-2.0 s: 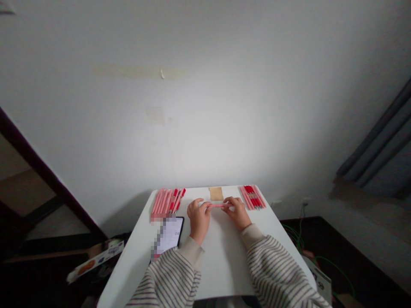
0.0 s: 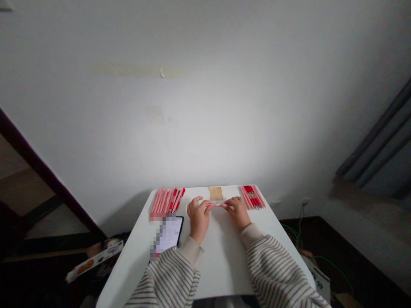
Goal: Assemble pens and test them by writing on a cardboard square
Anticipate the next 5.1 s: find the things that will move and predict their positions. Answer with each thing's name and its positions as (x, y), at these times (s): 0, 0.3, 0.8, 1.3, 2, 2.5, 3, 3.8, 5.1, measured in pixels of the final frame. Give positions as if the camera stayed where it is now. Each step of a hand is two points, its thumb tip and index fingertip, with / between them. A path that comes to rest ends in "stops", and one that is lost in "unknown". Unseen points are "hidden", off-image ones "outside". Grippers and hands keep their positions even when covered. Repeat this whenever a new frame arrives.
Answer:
pink pen: (216, 205) (216, 203) (216, 205) (216, 203) (216, 205) (216, 203) (216, 203) (218, 203) (238, 205)
left hand: (211, 205)/(211, 204) (209, 205)/(209, 205) (210, 206)/(211, 205) (209, 205)/(209, 204) (209, 205)/(210, 205) (209, 206)/(209, 203) (209, 205)/(209, 203) (214, 208)/(213, 204) (216, 215)/(215, 206)
right hand: (223, 204)/(223, 206) (223, 204)/(222, 200) (224, 203)/(223, 203) (224, 204)/(224, 199) (223, 205)/(223, 204) (224, 203)/(223, 201) (224, 203)/(223, 201) (228, 200)/(226, 199) (249, 195)/(246, 203)

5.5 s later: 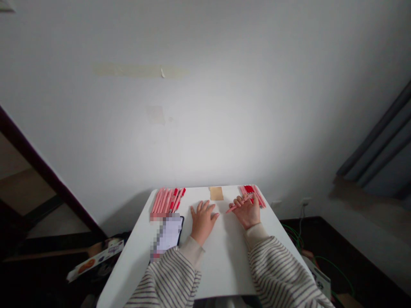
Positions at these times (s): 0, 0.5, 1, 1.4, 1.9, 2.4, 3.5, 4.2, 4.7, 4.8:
pink pen: (240, 204) (240, 205) (240, 205) (240, 205) (239, 203) (238, 203) (234, 196) stops
brown cardboard square: (216, 193) (216, 193) (216, 193) (216, 193) (216, 193) (216, 193) (216, 193) (216, 202) (217, 205) (219, 206)
left hand: (217, 214)/(216, 206) (217, 214)/(216, 206) (217, 215)/(216, 206) (217, 215)/(216, 206) (217, 215)/(216, 206) (216, 214)/(215, 206) (216, 209)/(214, 198) (213, 209)/(214, 206) stops
right hand: (252, 193)/(247, 202) (251, 194)/(247, 203) (251, 193)/(247, 202) (251, 194)/(247, 203) (251, 193)/(246, 200) (249, 192)/(244, 194) (240, 193)/(238, 192) (240, 193)/(237, 193) unknown

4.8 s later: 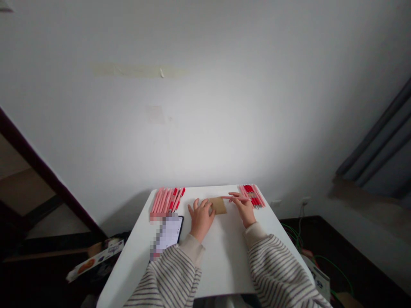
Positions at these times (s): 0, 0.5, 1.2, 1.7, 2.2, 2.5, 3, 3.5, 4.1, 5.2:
pink pen: (233, 197) (233, 199) (230, 202) (229, 203) (230, 202) (230, 202) (232, 200) (237, 197) (242, 195) (242, 201)
right hand: (232, 196)/(230, 200) (226, 201)/(224, 202) (223, 206)/(222, 206) (222, 207)/(222, 207) (224, 206)/(223, 207) (225, 206)/(223, 206) (226, 204)/(225, 205) (228, 199)/(227, 201) (241, 195)/(239, 191) (256, 191)/(245, 204)

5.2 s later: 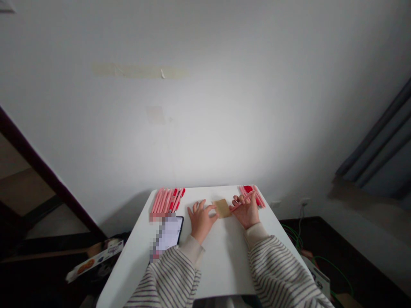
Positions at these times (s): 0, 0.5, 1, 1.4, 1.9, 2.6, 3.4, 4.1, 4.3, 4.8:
pink pen: (242, 202) (240, 198) (239, 197) (237, 196) (230, 200) (224, 204) (228, 202) (238, 194) (240, 194) (241, 194)
brown cardboard square: (222, 208) (221, 205) (215, 197) (214, 195) stops
left hand: (216, 216)/(215, 208) (217, 215)/(214, 205) (210, 203)/(210, 196) (208, 201)/(209, 194) (214, 201)/(214, 193) (215, 205)/(215, 204) (215, 200)/(215, 196) (231, 198)/(229, 187) (235, 198)/(235, 189) (236, 198)/(237, 191)
right hand: (256, 191)/(245, 205) (244, 192)/(237, 192) (239, 194)/(236, 190) (237, 196)/(234, 190) (232, 202)/(229, 200) (230, 205)/(229, 202) (238, 204)/(236, 202) (245, 201)/(244, 200) stops

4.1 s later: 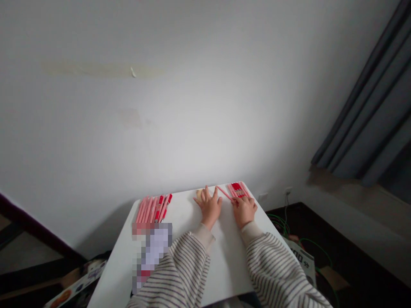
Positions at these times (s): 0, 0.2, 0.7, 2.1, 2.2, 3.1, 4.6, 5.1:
left hand: (220, 199)/(217, 188) (223, 198)/(223, 189) (225, 198)/(226, 190) (227, 196)/(229, 188) (227, 196)/(229, 188) (210, 209)/(207, 199) (204, 209)/(202, 201) (202, 210)/(200, 202)
right hand: (233, 200)/(233, 199) (235, 200)/(234, 199) (234, 202)/(233, 201) (237, 201)/(235, 200) (237, 201)/(235, 200) (228, 205)/(226, 202) (215, 207)/(209, 199) (216, 210)/(212, 203)

